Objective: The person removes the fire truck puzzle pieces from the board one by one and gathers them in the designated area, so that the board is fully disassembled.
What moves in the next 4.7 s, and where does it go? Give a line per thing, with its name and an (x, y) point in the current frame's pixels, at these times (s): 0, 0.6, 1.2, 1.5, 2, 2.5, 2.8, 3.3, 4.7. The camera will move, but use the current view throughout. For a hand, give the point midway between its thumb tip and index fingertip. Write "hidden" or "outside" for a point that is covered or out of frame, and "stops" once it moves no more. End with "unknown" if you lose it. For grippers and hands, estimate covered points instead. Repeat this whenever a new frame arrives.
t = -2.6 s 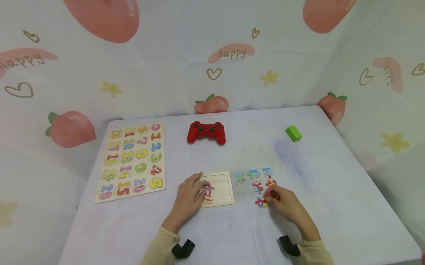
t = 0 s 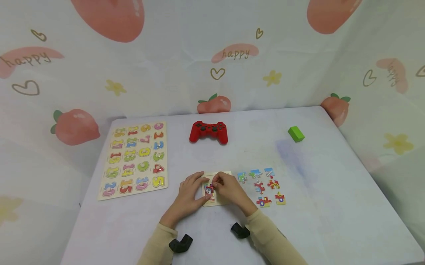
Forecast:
fire truck puzzle piece with cab window: (210, 190) (227, 186) (248, 190) stops
right hand: (212, 185) (230, 182) (249, 186) (248, 186) (247, 190) (247, 192) (246, 192) (237, 194) (211, 195)

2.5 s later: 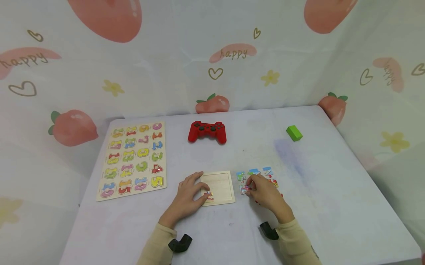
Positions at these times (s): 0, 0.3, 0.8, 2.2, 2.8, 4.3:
red and yellow corner puzzle piece: (209, 198) (209, 198) (209, 198) (209, 198) (232, 191) (248, 202)
right hand: (245, 191) (245, 191) (236, 193) (210, 195) (234, 189) (249, 201)

